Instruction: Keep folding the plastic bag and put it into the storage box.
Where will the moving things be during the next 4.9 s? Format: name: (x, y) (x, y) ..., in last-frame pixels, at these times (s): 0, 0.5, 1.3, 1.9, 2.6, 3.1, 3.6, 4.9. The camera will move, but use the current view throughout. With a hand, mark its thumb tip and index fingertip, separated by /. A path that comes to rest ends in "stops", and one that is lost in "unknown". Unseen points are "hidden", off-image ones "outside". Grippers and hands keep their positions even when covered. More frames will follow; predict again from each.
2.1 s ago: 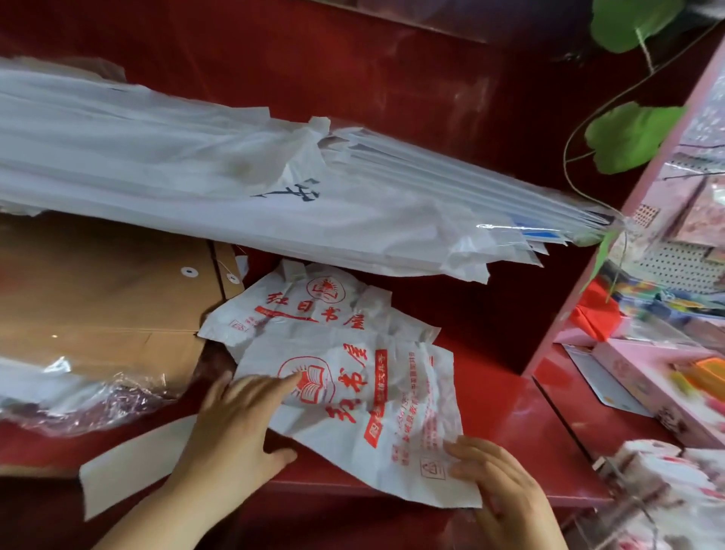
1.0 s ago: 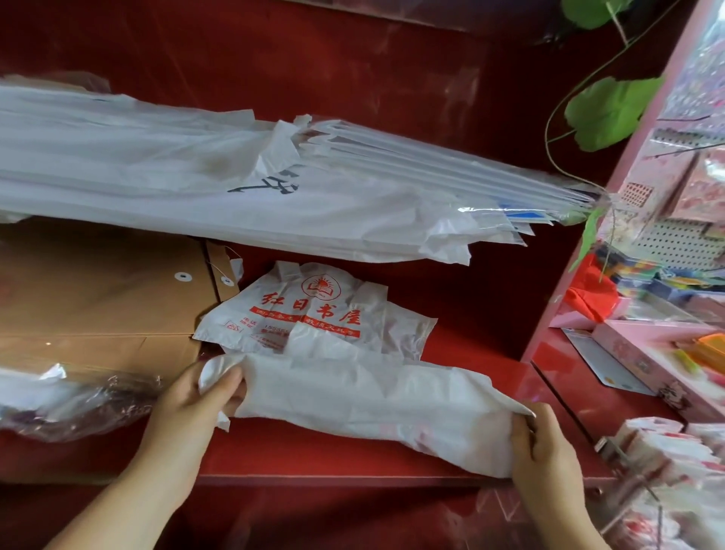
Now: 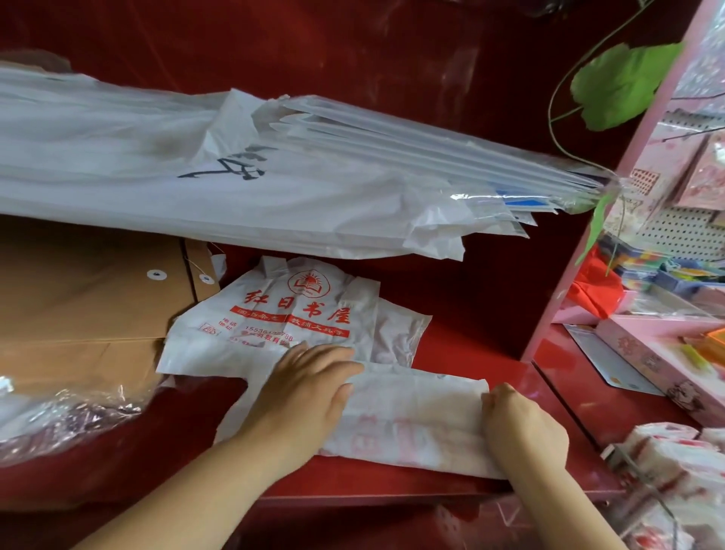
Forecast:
white plastic bag with red print: (374, 414) (382, 416) (382, 441) (373, 423) (374, 420) (375, 427) (367, 438) (399, 417)
left hand: (353, 381)/(364, 375) (379, 382)/(371, 364) (393, 389)/(381, 378) (262, 344)/(258, 342) (392, 473)/(387, 381) (320, 394)/(311, 352) (323, 401)/(318, 381) (318, 462)/(358, 452)
right hand: (496, 378)/(495, 389) (501, 385)/(497, 392) (486, 384)/(484, 384) (491, 380)/(486, 375) (485, 401)/(478, 371) (525, 491)/(492, 394) (501, 419)/(487, 384) (446, 509)/(436, 458)

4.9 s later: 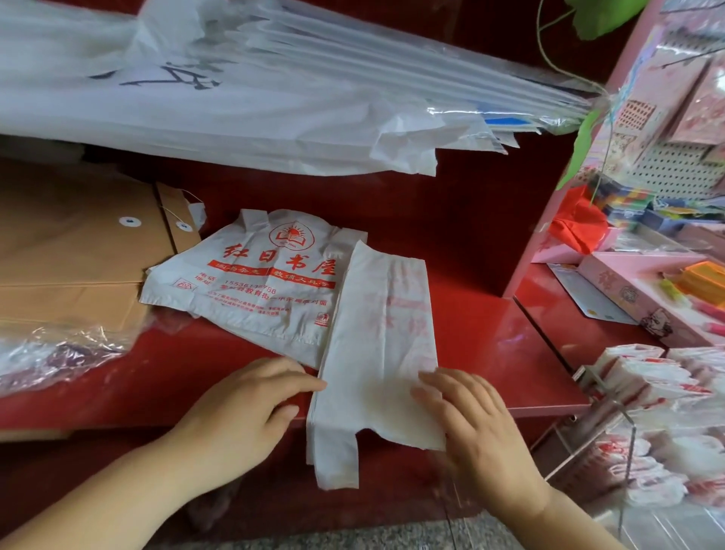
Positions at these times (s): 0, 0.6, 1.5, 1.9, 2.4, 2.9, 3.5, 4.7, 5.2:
white plastic bag with red print: (379, 346) (376, 341) (375, 347) (375, 332) (375, 329) (368, 355) (362, 351) (365, 360) (367, 353)
left hand: (302, 389)/(340, 378) (337, 404)/(350, 410) (343, 416)/(353, 423) (335, 336)/(343, 345) (350, 324)/(334, 338) (324, 460)/(353, 396) (320, 369)/(309, 391) (347, 413)/(357, 377) (342, 346)/(331, 299)
right hand: (424, 426)/(415, 382) (419, 410)/(414, 417) (432, 405)/(434, 409) (428, 362)/(424, 379) (430, 348)/(427, 350) (399, 410)/(409, 352) (413, 366)/(413, 371) (404, 423)/(396, 383) (410, 352)/(417, 322)

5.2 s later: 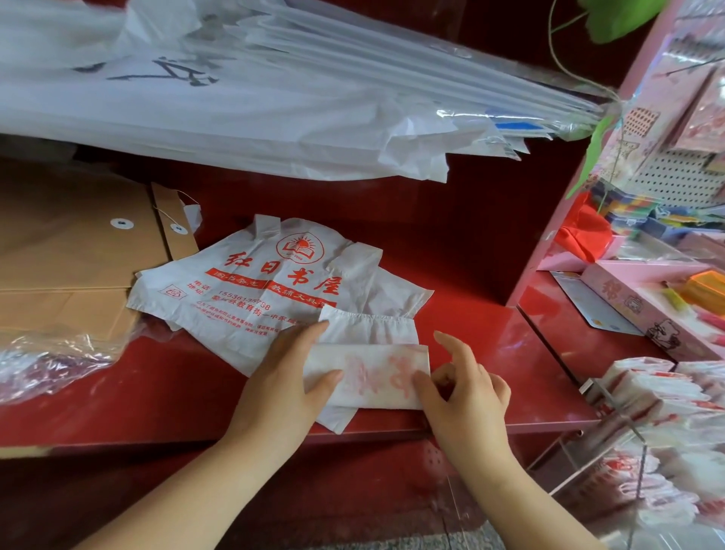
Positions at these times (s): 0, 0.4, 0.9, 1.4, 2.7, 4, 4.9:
white plastic bag with red print: (368, 365) (371, 368) (376, 385) (383, 374) (620, 388) outside outside
left hand: (342, 358)/(331, 308) (365, 434)/(342, 375) (347, 406)/(355, 384) (353, 343)/(327, 318) (584, 360)/(587, 382) (719, 300)/outside outside
right hand: (413, 364)/(421, 332) (380, 429)/(396, 382) (425, 424)/(411, 398) (425, 360)/(434, 310) (566, 443)/(577, 441) outside outside

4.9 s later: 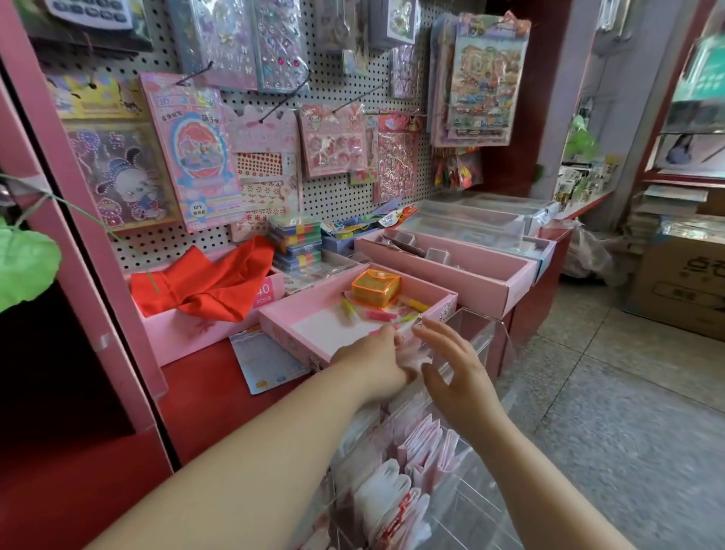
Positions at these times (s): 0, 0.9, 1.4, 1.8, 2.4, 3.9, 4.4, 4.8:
white plastic bag with red print: (410, 354) (367, 409) hidden hidden hidden hidden hidden hidden
white plastic bag with red print: outside outside outside outside (26, 528) (124, 549) outside outside
left hand: (416, 364)/(399, 333) outside unknown
right hand: (423, 364)/(402, 326) (172, 493)/(168, 496) outside outside outside outside (46, 478)/(92, 413) unknown

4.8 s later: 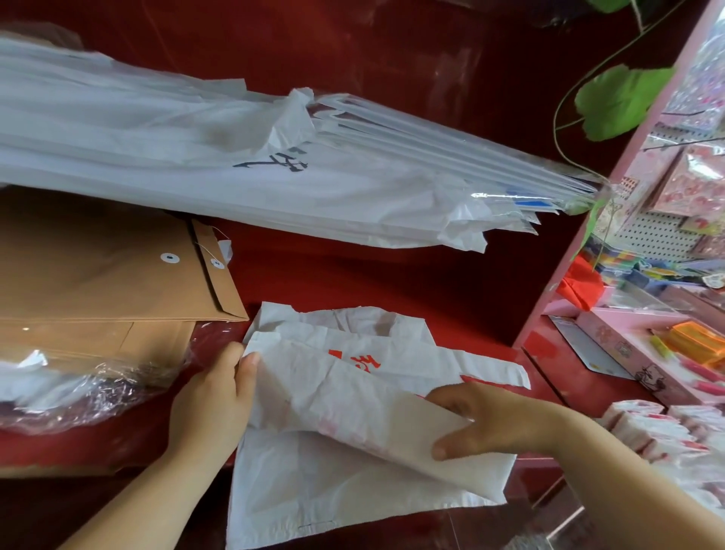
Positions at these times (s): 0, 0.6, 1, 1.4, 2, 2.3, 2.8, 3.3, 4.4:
white plastic bag with red print: (368, 403) (373, 382) (335, 367) (352, 373) (373, 371) (373, 368) (382, 383) stops
left hand: (255, 357)/(243, 381) (251, 342)/(242, 372) (219, 328)/(211, 328) (314, 355)/(312, 371) (337, 389)/(329, 348) (315, 403)/(327, 343) (298, 355)/(279, 331) (278, 352)/(277, 327) (323, 363)/(319, 325)
right hand: (423, 454)/(416, 430) (474, 360)/(478, 371) (445, 351)/(447, 364) (461, 361)/(456, 360) (454, 330)/(436, 315) (360, 397)/(361, 356) (461, 392)/(477, 363) (463, 389)/(477, 361) (442, 367)/(453, 345)

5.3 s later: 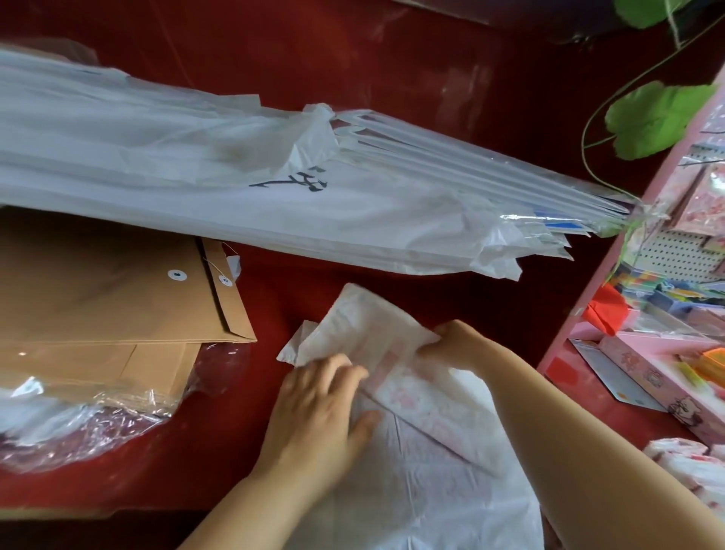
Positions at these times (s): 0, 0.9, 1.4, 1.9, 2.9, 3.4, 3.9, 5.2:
white plastic bag with red print: (397, 374) (396, 399) (403, 427) (406, 424) (402, 406) (401, 402) (411, 427) (390, 423)
left hand: (385, 420)/(371, 400) (389, 508)/(403, 415) (364, 521)/(368, 494) (369, 506)/(388, 501) (357, 434)/(353, 429) (376, 445)/(370, 411) (384, 479)/(406, 487) (384, 507)/(383, 418)
right hand: (413, 354)/(420, 344) (438, 387)/(454, 343) (455, 523)/(437, 473) (443, 506)/(424, 485) (440, 430)/(459, 400) (432, 485)/(411, 444) (470, 487)/(449, 466) (428, 506)/(413, 409)

